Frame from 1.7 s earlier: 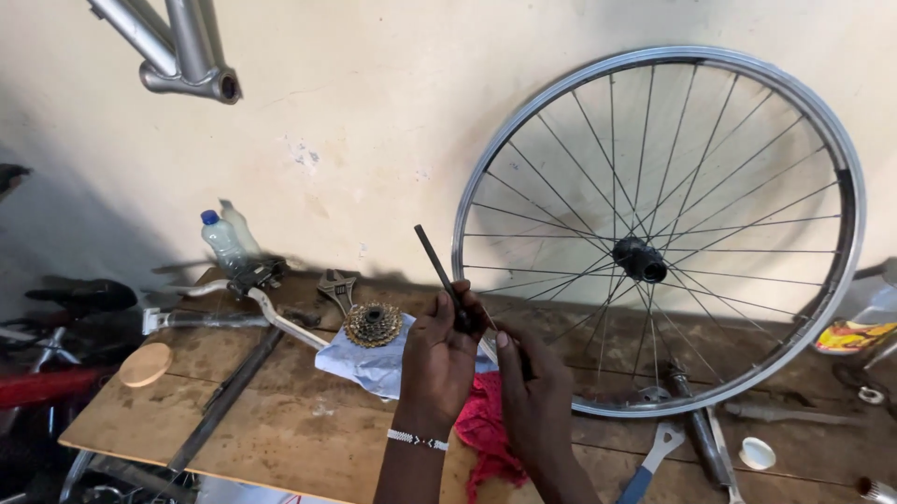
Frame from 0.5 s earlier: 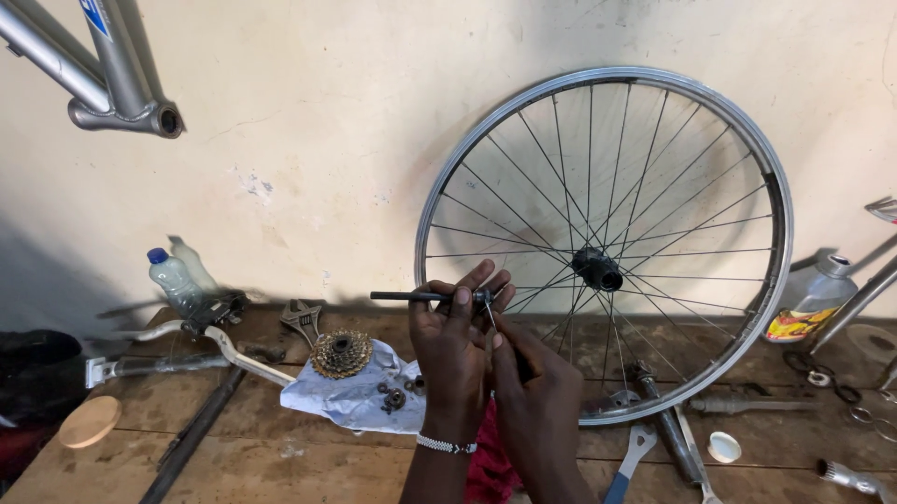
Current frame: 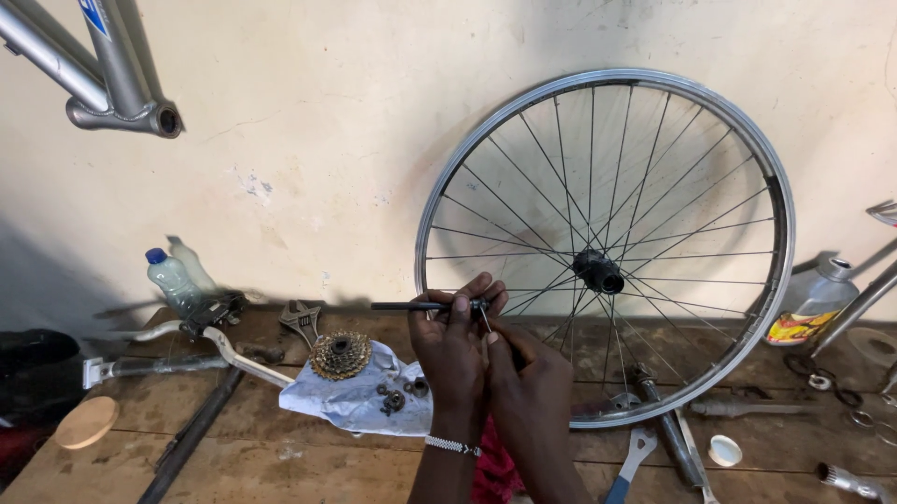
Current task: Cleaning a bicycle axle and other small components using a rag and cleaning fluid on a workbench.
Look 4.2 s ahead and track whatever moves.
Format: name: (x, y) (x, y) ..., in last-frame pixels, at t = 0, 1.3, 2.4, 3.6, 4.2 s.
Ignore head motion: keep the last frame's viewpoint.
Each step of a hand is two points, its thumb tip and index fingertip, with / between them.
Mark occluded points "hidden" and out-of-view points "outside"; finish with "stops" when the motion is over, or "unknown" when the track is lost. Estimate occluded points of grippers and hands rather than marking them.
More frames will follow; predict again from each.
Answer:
black bicycle axle: (428, 305) (428, 316) (418, 323) (418, 333) (421, 342)
left hand: (464, 294)/(453, 297) (461, 307)/(447, 310) (452, 306)/(446, 320) (464, 323)/(477, 291) (468, 335)/(483, 311)
right hand: (497, 338)/(480, 319) (495, 346)/(476, 335) (481, 340)/(471, 333) (488, 351)/(472, 341) (489, 361)/(473, 359)

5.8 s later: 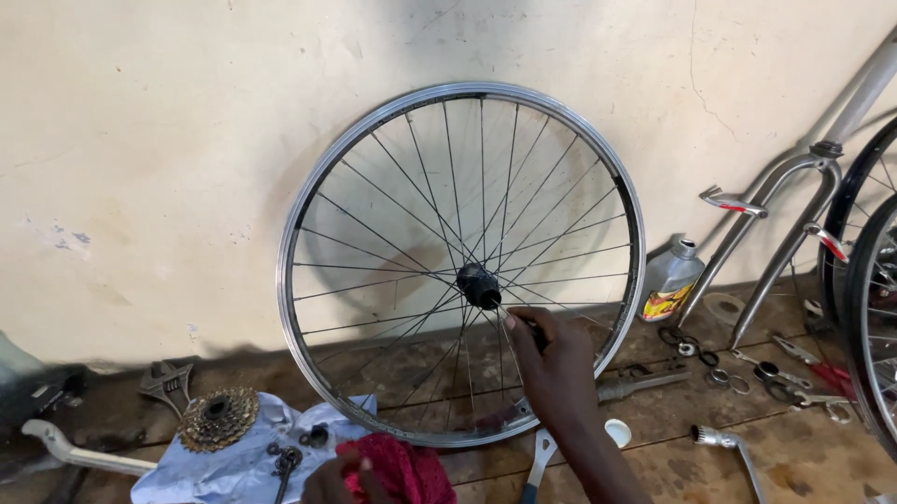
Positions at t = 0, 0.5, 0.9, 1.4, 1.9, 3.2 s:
small black-handled screwdriver: (527, 325) (525, 343) (517, 334) (545, 360) (518, 392) (539, 368)
red knitted rag: (399, 472) (399, 472) (399, 472) (399, 472) (429, 479) (491, 406)
left hand: (362, 465)/(358, 459) (508, 320)/(505, 289) (511, 317)/(500, 293) (466, 315)/(479, 281) (414, 457)/(406, 452) (468, 313)/(464, 311)
right hand: (511, 319)/(509, 315) (518, 337)/(515, 334) (515, 339)/(508, 322) (537, 364)/(538, 344) (517, 395)/(515, 392) (543, 366)/(519, 385)

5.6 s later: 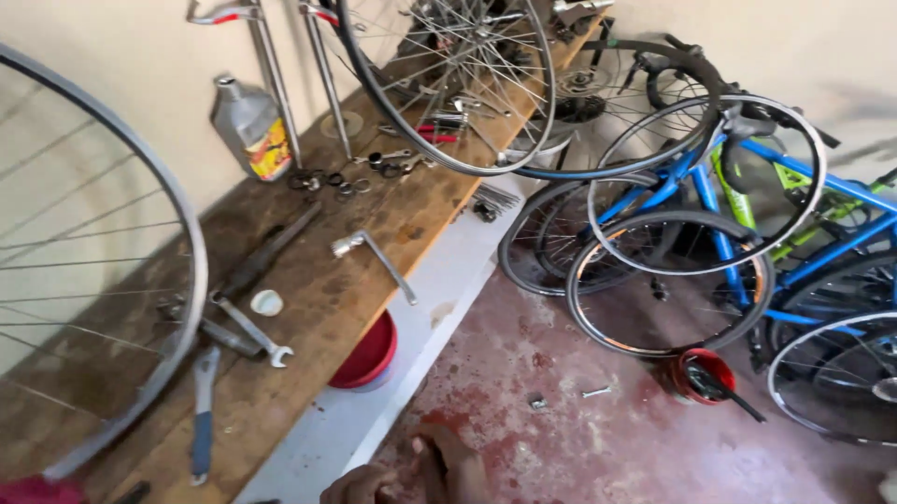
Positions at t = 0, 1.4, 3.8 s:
small metal chain tool: (537, 403) (551, 403) outside
right hand: (417, 441)/(406, 438) (603, 404)/(599, 394) outside

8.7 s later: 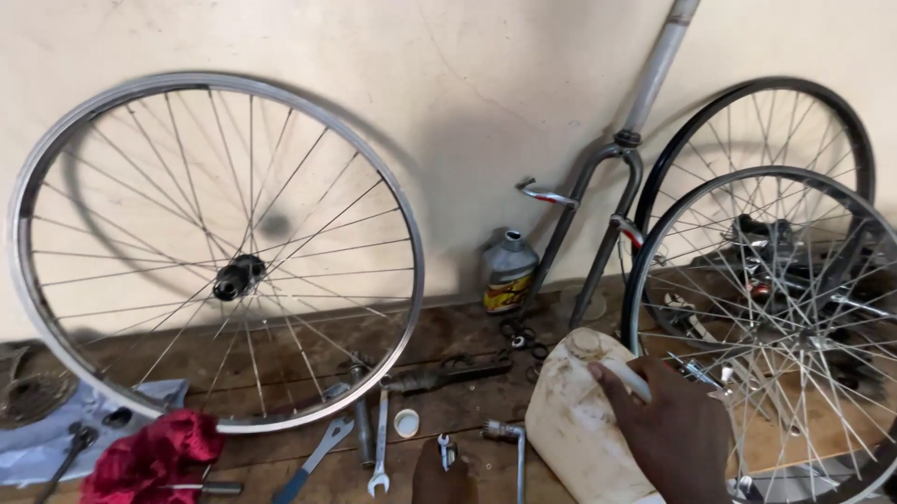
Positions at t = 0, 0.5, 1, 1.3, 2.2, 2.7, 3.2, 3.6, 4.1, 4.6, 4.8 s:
small black-handled screwdriver: (205, 487) (205, 487) (205, 487) (205, 487) hidden hidden hidden hidden (111, 502) (107, 499) (106, 496)
red knitted rag: (151, 462) (151, 462) (151, 462) (151, 462) outside outside outside outside (106, 503) (107, 497) (106, 493)
small silver spanner: hidden hidden (463, 452) (455, 454) (445, 477) stops
small metal chain tool: hidden (444, 452) hidden hidden (420, 463) stops
long hex key: hidden hidden hidden hidden (90, 483) (109, 478) (105, 480) (43, 491) (109, 484) stops
light blue cloth: (77, 434) (77, 434) (77, 434) (77, 434) (77, 434) (77, 434) (77, 434) (77, 434) (85, 434) (129, 423) (126, 418)
right hand: (598, 370)/(631, 382) (463, 472)/(465, 450) (457, 481)/(460, 453) (395, 474)/(397, 467) outside/(139, 497) outside/(156, 480) outside/(152, 483) outside/(50, 497) outside/(83, 491) outside/(81, 486) outside/(78, 485)

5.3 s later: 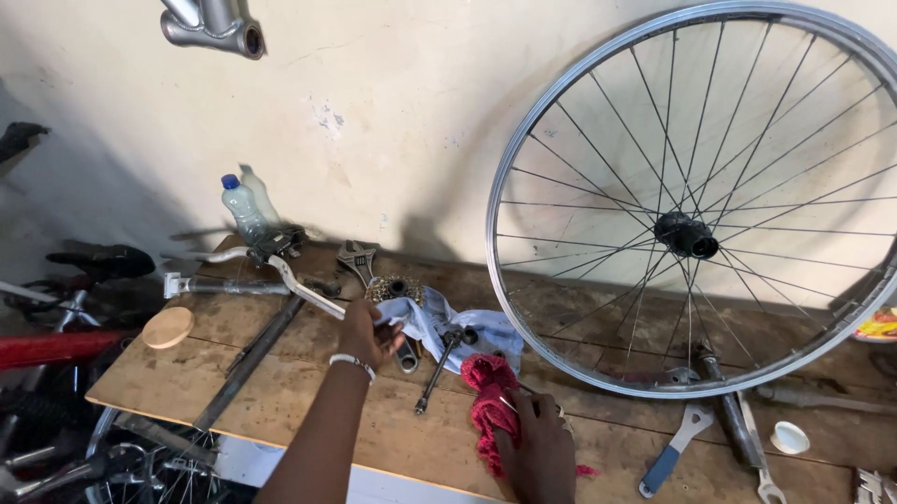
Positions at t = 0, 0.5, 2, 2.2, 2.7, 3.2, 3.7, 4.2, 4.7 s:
small black-handled screwdriver: (512, 409) hidden (500, 423) (502, 421) (520, 411) (650, 452) (640, 453) (640, 453) hidden
red knitted rag: (492, 403) (506, 408) (499, 409) (488, 405) (368, 349) (368, 349) (368, 349) hidden hidden
yellow toothbrush: hidden hidden (435, 396) (444, 392) (478, 372) (618, 437) (585, 440) stops
small white cap: (789, 437) (789, 437) (789, 437) (789, 437) (789, 437) (789, 437) (789, 437) (878, 437) outside
left hand: (380, 318)/(382, 314) (415, 364)/(413, 358) (396, 445)/(404, 433) (417, 453)/(425, 434) (479, 439)/(478, 420) (618, 474)/(619, 459) (812, 456)/(819, 440) outside outside
right hand: (501, 431)/(510, 390) (473, 394)/(475, 385) (475, 439)/(504, 370) (486, 448)/(501, 391) (519, 402)/(509, 386) (667, 455)/(672, 426) outside outside outside

